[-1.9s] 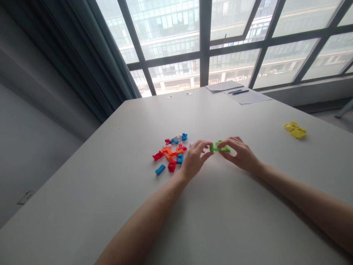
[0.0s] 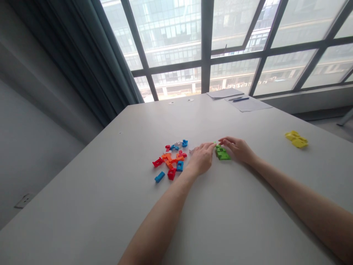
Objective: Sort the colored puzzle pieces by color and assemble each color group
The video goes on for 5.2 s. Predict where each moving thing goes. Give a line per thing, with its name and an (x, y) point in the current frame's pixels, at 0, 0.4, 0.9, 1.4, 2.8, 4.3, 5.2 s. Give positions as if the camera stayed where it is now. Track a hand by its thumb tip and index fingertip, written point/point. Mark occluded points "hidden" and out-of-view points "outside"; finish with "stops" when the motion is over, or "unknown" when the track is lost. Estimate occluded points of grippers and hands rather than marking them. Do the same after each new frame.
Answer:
left hand: (210, 152)/(217, 145) (210, 153)/(216, 144) (209, 152)/(214, 145) (209, 152)/(214, 143) (209, 151)/(215, 143) (193, 185)/(204, 183) (193, 185)/(203, 182)
right hand: (223, 141)/(218, 142) (223, 143)/(219, 141) (224, 139)/(219, 141) (223, 141)/(218, 141) (228, 144)/(223, 140) (234, 154)/(229, 152) (225, 160)/(216, 148)

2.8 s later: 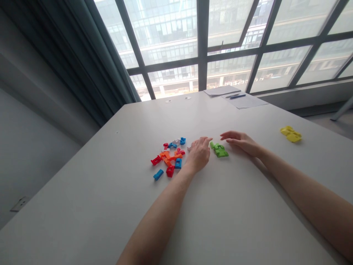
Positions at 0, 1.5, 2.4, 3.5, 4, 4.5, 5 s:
small green puzzle piece: (213, 145) (213, 145) (212, 145) hidden hidden (266, 134) (266, 134)
green puzzle assembly: (221, 151) (221, 151) (219, 151) hidden hidden (277, 140) (277, 140)
left hand: (207, 148)/(213, 140) (192, 181)/(203, 179) (192, 181)/(202, 179) (192, 181)/(202, 179) (192, 181)/(202, 179) (192, 181)/(202, 179) (183, 174)/(192, 170)
right hand: (226, 140)/(221, 137) (232, 150)/(226, 148) (223, 156)/(214, 145) unknown

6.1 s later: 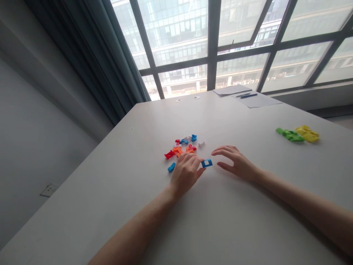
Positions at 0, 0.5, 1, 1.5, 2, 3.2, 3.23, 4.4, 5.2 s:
blue puzzle piece with square hole: (207, 163) (211, 166) (211, 167) (217, 153) stops
long blue puzzle piece: (172, 168) (172, 168) (172, 168) (172, 168) (172, 168) (174, 160) (176, 159) (205, 165) (205, 165)
left hand: (204, 167)/(205, 162) (209, 171)/(207, 165) (208, 171)/(207, 166) (202, 168)/(205, 161) (201, 168)/(206, 163) (174, 163)/(171, 164) (175, 162)/(172, 163) (204, 167)/(205, 159) (169, 149)/(174, 146)
right hand: (218, 162)/(213, 157) (215, 170)/(213, 164) (215, 170)/(213, 165) (221, 156)/(220, 151) (221, 156)/(219, 153) (220, 157)/(218, 153) (220, 157)/(218, 153) (220, 155)/(218, 151) (202, 141)/(198, 137)

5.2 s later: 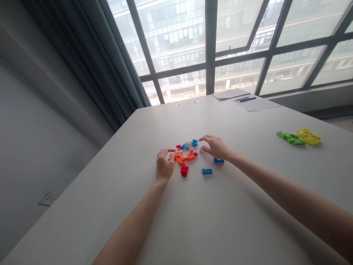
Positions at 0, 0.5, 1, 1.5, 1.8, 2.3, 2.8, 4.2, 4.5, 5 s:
notched blue puzzle piece: (195, 143) (194, 139) (211, 157) (209, 163) stops
right hand: (203, 146)/(199, 142) (195, 141)/(194, 141) (210, 157)/(208, 156) (207, 160)/(209, 161) (206, 153)/(206, 156) (187, 146)/(189, 148) (192, 148)/(193, 149) (222, 160)/(220, 157) (223, 158)/(220, 153) (218, 175)/(215, 170)

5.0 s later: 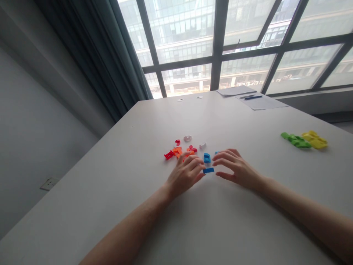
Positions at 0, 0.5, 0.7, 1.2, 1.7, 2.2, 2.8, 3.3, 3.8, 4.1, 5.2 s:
long blue puzzle piece: (208, 170) (222, 163) (221, 162) (221, 158) stops
notched blue puzzle piece: (207, 158) (207, 158) (207, 158) (207, 158) (207, 158) (207, 158) (207, 158) (207, 158) (207, 158) (207, 158) (203, 167)
left hand: (205, 173)/(206, 170) (201, 170)/(203, 166) (199, 168)/(202, 166) (198, 167)/(202, 166) (198, 167)/(203, 166) (199, 167)/(202, 166) (199, 167)/(202, 166) (199, 167)/(202, 166) (199, 167)/(203, 166) (203, 172)/(210, 166) (207, 173)/(206, 159)
right hand: (217, 173)/(214, 168) (227, 164)/(225, 163) (228, 163)/(226, 162) (227, 160)/(224, 154) (224, 159)/(220, 153) (225, 160)/(220, 154) (225, 160)/(220, 154) (224, 159)/(220, 154) (224, 160)/(220, 153) (224, 159)/(220, 152) (218, 161)/(218, 162)

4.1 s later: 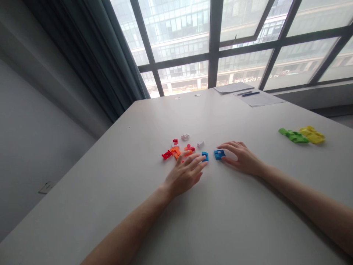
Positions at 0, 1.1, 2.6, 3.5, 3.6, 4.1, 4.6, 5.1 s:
notched blue puzzle piece: (205, 156) (200, 166) (220, 141) (224, 145) (224, 145) (223, 144) (226, 145) (236, 152)
left hand: (200, 171)/(207, 165) (205, 172)/(203, 158) (205, 172)/(206, 161) (204, 173)/(210, 171) stops
right hand: (222, 157)/(217, 150) (215, 160)/(215, 160) (223, 143)/(223, 141) (229, 143)/(226, 143) (229, 144)/(225, 144) (227, 144)/(223, 140) (230, 147)/(222, 142) (234, 156)/(235, 149)

